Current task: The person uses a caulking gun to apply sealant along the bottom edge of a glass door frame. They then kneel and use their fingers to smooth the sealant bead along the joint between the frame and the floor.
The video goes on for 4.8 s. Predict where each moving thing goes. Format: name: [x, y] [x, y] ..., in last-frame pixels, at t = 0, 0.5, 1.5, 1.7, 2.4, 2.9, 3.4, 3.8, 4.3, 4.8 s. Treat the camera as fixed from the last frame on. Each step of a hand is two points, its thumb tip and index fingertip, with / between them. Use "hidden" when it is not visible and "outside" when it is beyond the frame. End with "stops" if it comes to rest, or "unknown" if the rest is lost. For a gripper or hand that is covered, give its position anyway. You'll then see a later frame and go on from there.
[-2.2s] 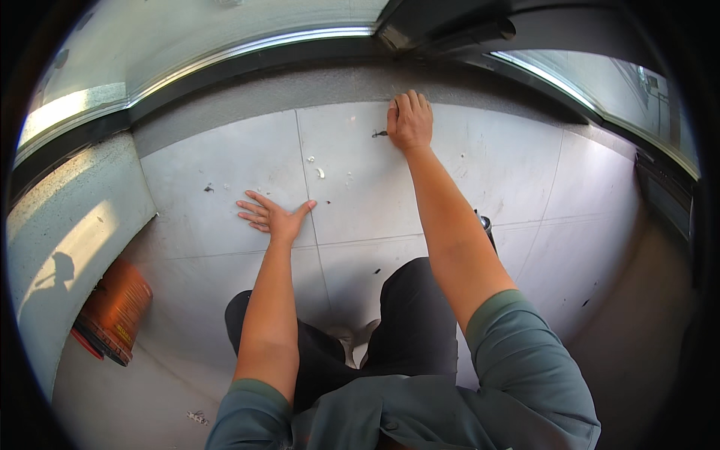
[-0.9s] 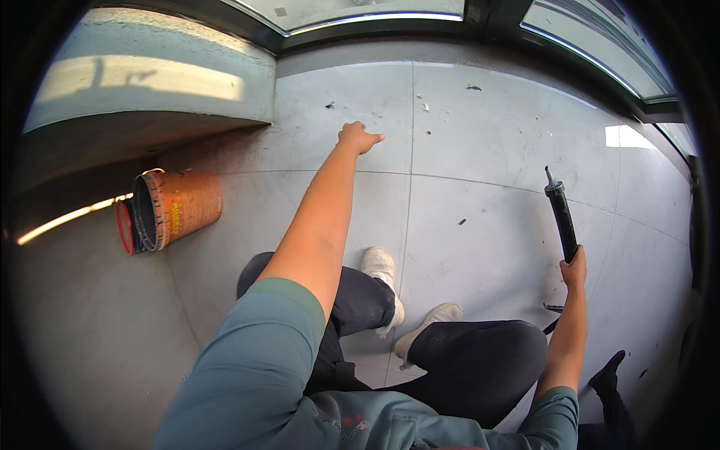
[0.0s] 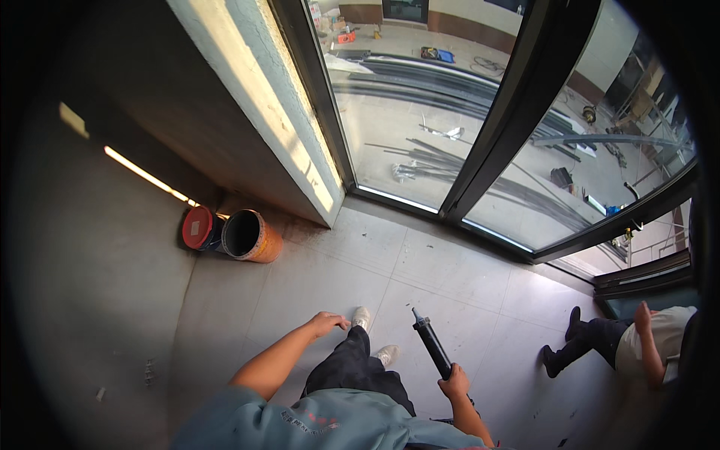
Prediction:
black caulking gun with red hook: [443, 363] [433, 324] [431, 316] [415, 297] [451, 290] [447, 286] [390, 297] [394, 339] [378, 328] [351, 300]
left hand: [345, 324]/[350, 323] [424, 342]/[420, 344] [302, 265]/[320, 279] [299, 246]/[317, 259] [246, 289]/[253, 308] [242, 253]/[256, 270] [298, 226]/[307, 251] [344, 247]/[344, 261] [366, 240]/[363, 252] [364, 221]/[360, 230]
right hand: [442, 381]/[452, 367] [438, 364]/[450, 338] [412, 369]/[432, 354] [393, 349]/[402, 348] [364, 273]/[378, 284] [358, 241]/[372, 267] [301, 276]/[317, 271] [359, 363]/[372, 337] [363, 341]/[372, 311] [369, 275]/[373, 256]

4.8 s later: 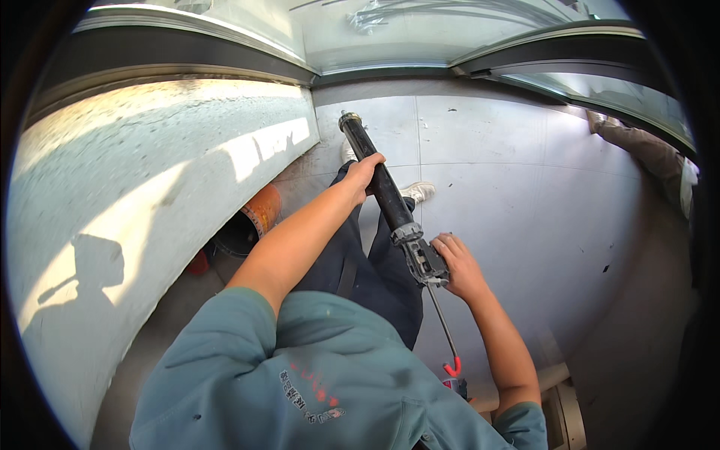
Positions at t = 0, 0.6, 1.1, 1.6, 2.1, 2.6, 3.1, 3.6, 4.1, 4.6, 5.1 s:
black caulking gun with red hook: [393, 206] [350, 150] [344, 142] [342, 146] [344, 144] [344, 143] [345, 143] [355, 145] [369, 144] [379, 142] [395, 141]
left hand: [385, 159]/[383, 168] [346, 123]/[344, 130] [339, 116]/[338, 121] [337, 119]/[337, 124] [337, 118]/[338, 123] [337, 117]/[337, 122] [340, 118]/[340, 123] [352, 118]/[351, 123] [367, 116]/[364, 121] [376, 115]/[373, 120] [391, 114]/[388, 118]
right hand: [440, 268]/[435, 244] [395, 177]/[383, 163] [387, 167]/[373, 152] [382, 171]/[370, 157] [386, 166]/[373, 153] [387, 167]/[377, 154] [386, 169]/[380, 161] [397, 174]/[391, 166] [411, 175]/[408, 170] [419, 170]/[411, 159] [433, 167]/[430, 161]

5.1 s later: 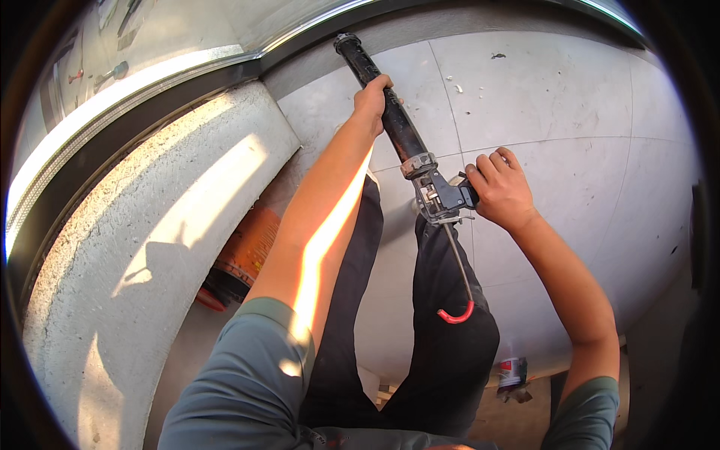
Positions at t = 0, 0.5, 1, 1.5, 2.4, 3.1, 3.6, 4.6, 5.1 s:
black caulking gun with red hook: [404, 134] [443, 126] [477, 117] [504, 114] [532, 120] [544, 120] [538, 116] [541, 120] [538, 123]
left hand: [390, 82]/[388, 89] [426, 71]/[421, 78] [459, 63]/[450, 70] [484, 59]/[476, 66] [512, 65]/[504, 74] [526, 67]/[517, 74] [529, 69]/[512, 74] [539, 84]/[494, 66] [535, 88]/[493, 65]
right hand: [480, 180]/[473, 171] [521, 177]/[519, 175] [554, 172]/[555, 175] [574, 169]/[577, 174] [587, 166]/[589, 160] [587, 210]/[592, 157] [574, 191]/[580, 155] [542, 182]/[525, 169] [533, 177]/[514, 172]

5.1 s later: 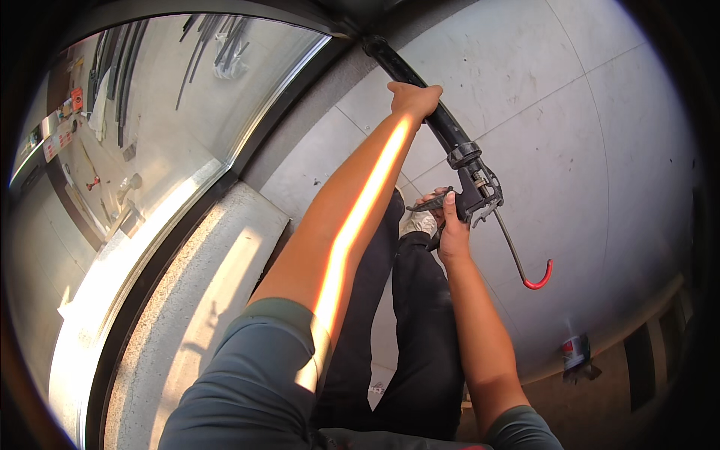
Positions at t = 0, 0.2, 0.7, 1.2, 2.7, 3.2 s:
black caulking gun with red hook: [449, 130] [446, 132] [441, 134] [434, 137] [585, 377] [587, 365]
left hand: [437, 93]/[394, 92] [436, 93]/[393, 93] [432, 95]/[390, 95] [425, 98]/[382, 98] [412, 330]/[377, 298] unknown
right hand: [449, 194]/[436, 194] [445, 195]/[431, 195] [438, 198]/[426, 201] [431, 203]/[418, 208] [593, 369]/[579, 370] [614, 339]/[599, 339]

